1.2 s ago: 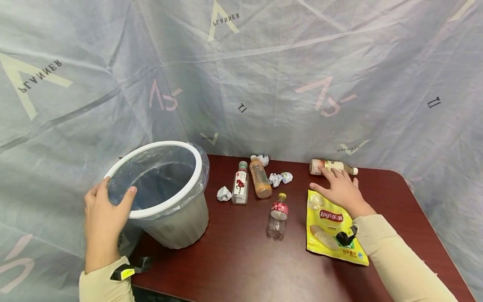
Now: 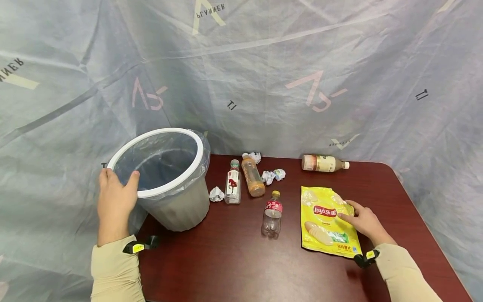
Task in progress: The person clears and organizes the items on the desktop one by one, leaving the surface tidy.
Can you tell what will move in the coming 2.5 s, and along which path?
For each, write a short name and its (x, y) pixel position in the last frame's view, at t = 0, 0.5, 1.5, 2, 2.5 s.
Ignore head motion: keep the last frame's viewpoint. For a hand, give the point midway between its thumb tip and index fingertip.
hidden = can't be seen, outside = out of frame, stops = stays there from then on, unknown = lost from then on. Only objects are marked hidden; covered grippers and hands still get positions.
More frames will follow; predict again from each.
gray trash bin with white rim: (165, 178) (172, 170) (193, 164) stops
yellow Lay's chip bag: (328, 221) (329, 221) (330, 217) (327, 195) (314, 163)
left hand: (118, 170) (130, 159) (158, 149) stops
right hand: (345, 208) (344, 217) (348, 212) (346, 186) (333, 153)

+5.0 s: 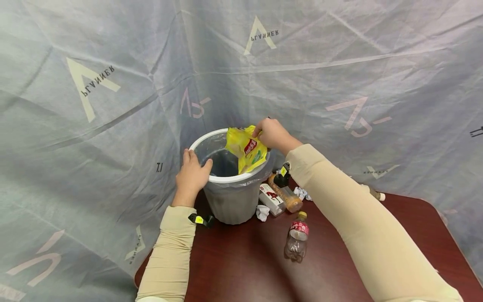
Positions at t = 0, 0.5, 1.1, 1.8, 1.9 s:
yellow Lay's chip bag: (248, 149) (239, 155) (238, 162) (248, 165) (248, 165)
right hand: (258, 137) (251, 147) (246, 155) (246, 131) (251, 127)

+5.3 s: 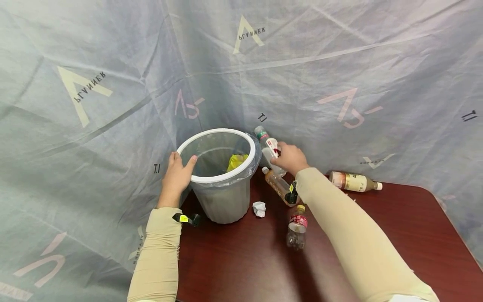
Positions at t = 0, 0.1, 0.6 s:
clear bottle with white and red label: (270, 150) (271, 143) (261, 118)
right hand: (276, 153) (277, 145) (268, 121)

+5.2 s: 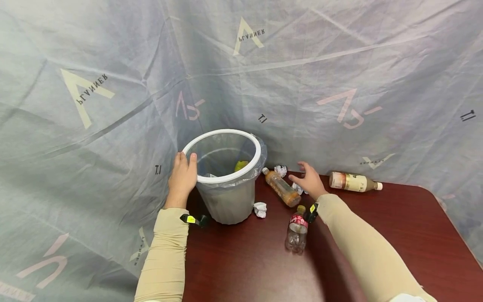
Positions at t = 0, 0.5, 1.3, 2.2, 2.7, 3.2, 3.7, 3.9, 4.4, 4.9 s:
clear bottle with orange label: (282, 188) (281, 187) (281, 183) (283, 157) (279, 139) (269, 131) (253, 133) (247, 137) (238, 151) (239, 158)
right hand: (295, 170) (291, 188) (292, 186) (294, 159) (294, 143) (287, 133) (271, 131) (263, 130) (240, 137) (233, 151)

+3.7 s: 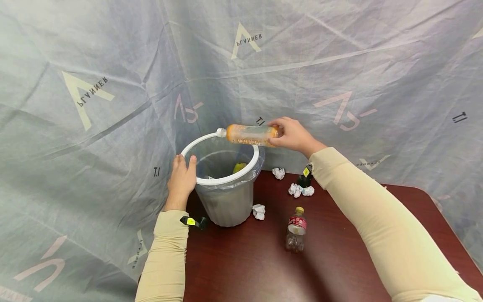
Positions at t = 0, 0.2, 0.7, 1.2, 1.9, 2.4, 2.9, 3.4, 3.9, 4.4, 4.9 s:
clear bottle with orange label: (251, 135) (245, 139) (236, 153) (237, 159) hidden hidden hidden hidden hidden hidden hidden
right hand: (269, 133) (261, 132) (238, 139) (232, 153) (235, 146) (271, 133) (307, 138) (333, 152) (349, 175) (349, 182) (350, 191)

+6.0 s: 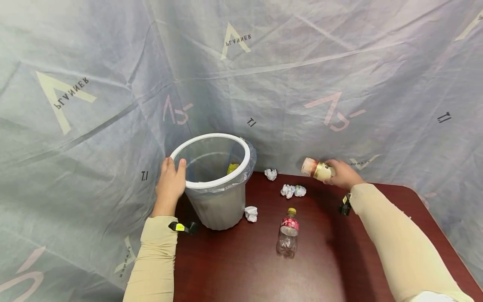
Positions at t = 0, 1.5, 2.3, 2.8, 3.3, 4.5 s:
tea bottle with cream label: (323, 171) (274, 135) (235, 134) (227, 154) (231, 169) (231, 169)
right hand: (326, 172) (276, 135) (240, 135) (231, 132) (264, 126) (300, 183)

